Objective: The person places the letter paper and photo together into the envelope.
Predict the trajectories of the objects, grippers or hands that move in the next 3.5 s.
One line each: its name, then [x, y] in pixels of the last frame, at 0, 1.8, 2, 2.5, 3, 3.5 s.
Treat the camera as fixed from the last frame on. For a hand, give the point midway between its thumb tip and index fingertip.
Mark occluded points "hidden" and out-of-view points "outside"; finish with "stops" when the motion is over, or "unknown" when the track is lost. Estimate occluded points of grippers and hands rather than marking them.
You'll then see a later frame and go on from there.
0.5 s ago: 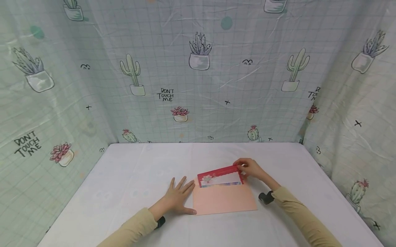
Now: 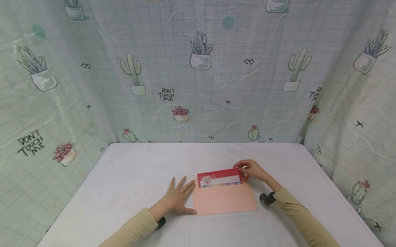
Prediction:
right hand: [236, 170] [241, 182] stops

